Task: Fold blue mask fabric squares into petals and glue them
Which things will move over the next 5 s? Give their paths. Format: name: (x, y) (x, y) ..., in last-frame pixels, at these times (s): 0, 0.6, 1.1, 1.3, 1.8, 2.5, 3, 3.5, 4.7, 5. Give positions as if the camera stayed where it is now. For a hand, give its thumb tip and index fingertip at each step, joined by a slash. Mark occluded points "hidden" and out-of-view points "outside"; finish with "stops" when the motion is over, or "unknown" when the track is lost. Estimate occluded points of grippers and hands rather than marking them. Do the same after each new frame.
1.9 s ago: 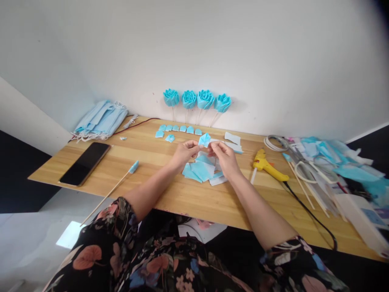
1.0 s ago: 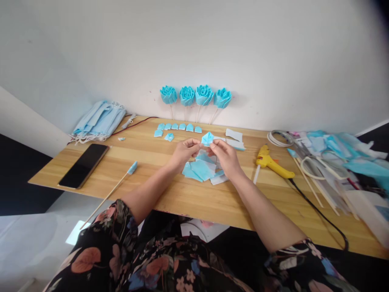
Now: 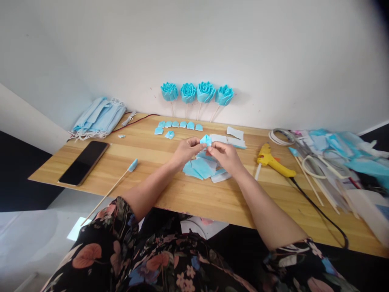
folded blue fabric petal: (206, 141) (212, 142) (210, 144) (211, 144) (211, 148) (208, 140) stops
left hand: (208, 145)/(202, 149) (213, 147)/(209, 144) (213, 150)/(204, 152) (212, 148)/(204, 151) (212, 150)/(204, 152) (207, 142)/(201, 147) (205, 141)/(203, 145) (205, 138)/(200, 148) stops
right hand: (208, 146)/(211, 153) (214, 139)/(214, 144) (211, 142)/(209, 134) (211, 143)/(210, 133) (212, 142)/(212, 134) (216, 138)/(212, 139) (213, 141)/(213, 145) (212, 144)/(209, 138) (217, 137)/(212, 134) (222, 139)/(218, 133)

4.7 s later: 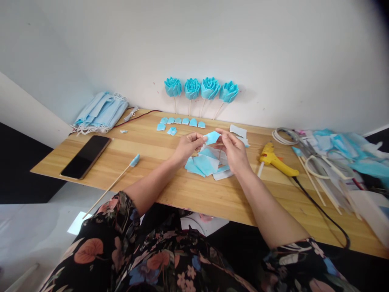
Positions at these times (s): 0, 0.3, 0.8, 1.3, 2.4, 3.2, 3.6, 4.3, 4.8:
left hand: (209, 137)/(203, 143) (209, 135)/(203, 144) (206, 135)/(202, 146) (212, 138)/(206, 140) (210, 141)/(204, 144) (212, 144)/(206, 146) (214, 145)/(207, 147) (212, 140)/(206, 145) (210, 139)/(204, 144)
right hand: (221, 134)/(215, 131) (226, 136)/(221, 130) (214, 140)/(214, 134) (218, 136)/(218, 139) (216, 138)/(215, 129) (216, 138)/(215, 130) (218, 137)/(219, 128) (211, 141)/(213, 145) (228, 130)/(220, 137)

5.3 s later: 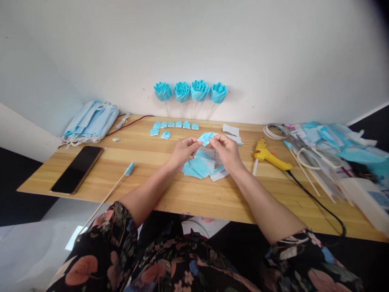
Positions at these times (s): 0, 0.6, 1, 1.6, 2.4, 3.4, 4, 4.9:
folded blue fabric petal: (206, 139) (206, 139) (205, 140) (208, 144) (205, 139) (180, 135) (173, 132) (173, 132)
left hand: (204, 141)/(199, 148) (205, 142)/(200, 147) (204, 142)/(199, 148) (209, 146)/(201, 150) (203, 141)/(198, 146) (216, 151)/(212, 160) (220, 156)/(215, 161) (221, 157)/(216, 159)
right hand: (209, 139)/(211, 145) (206, 143)/(208, 149) (210, 137)/(207, 133) (207, 141)/(205, 132) (216, 133)/(210, 135) (185, 132)/(189, 137) (183, 127)/(181, 128) (166, 134)/(160, 127)

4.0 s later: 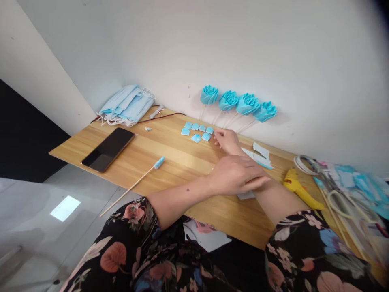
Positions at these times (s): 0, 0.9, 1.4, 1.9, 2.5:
left hand: (272, 181)/(256, 182) (273, 183)/(257, 180) (241, 139)/(235, 156) (227, 137)/(226, 151) (244, 144)/(236, 160)
right hand: (215, 134)/(211, 135) (195, 136)/(191, 128) (266, 122)/(262, 128) (234, 225)/(236, 229) (192, 250)/(194, 250)

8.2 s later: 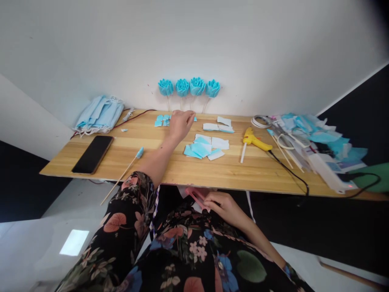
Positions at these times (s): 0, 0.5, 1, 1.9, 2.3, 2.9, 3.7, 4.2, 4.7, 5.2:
blue mask fabric square: (210, 127) (210, 127) (210, 127) (210, 127) (211, 122) (207, 122) (211, 126) (209, 127) (208, 126) (250, 105)
left hand: (194, 115)/(194, 117) (189, 115)/(194, 106) (189, 117)/(194, 108) (191, 113)/(187, 99) (191, 117)/(191, 103) (205, 119)/(202, 125) (207, 120)/(204, 129) (206, 120)/(202, 124) (205, 120)/(202, 124) (186, 117)/(186, 113)
right hand: (204, 202)/(206, 207) (202, 206)/(201, 212) (200, 201)/(200, 206) (217, 131)/(213, 126) (216, 123)/(215, 125) (214, 123)/(213, 125) (213, 122)/(214, 127) (212, 122)/(212, 128) (211, 125)/(212, 128) (249, 106)/(247, 108)

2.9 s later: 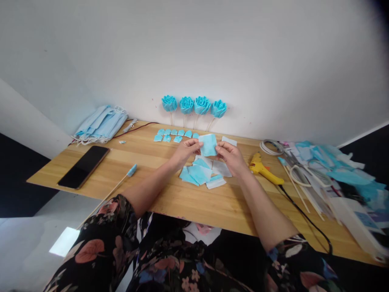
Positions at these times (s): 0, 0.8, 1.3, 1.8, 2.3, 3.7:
blue mask fabric square: (208, 145) (211, 150) (209, 150) (208, 148) (257, 131) (219, 145)
left hand: (205, 143)/(201, 148) (206, 145)/(203, 152) (205, 145)/(202, 147) (205, 144)/(201, 146) (186, 135)/(186, 131) (200, 152)/(203, 150)
right hand: (214, 147)/(214, 149) (214, 146)/(215, 151) (213, 146)/(212, 151) (211, 148)/(212, 151) (256, 133)/(254, 135) (223, 145)/(221, 145)

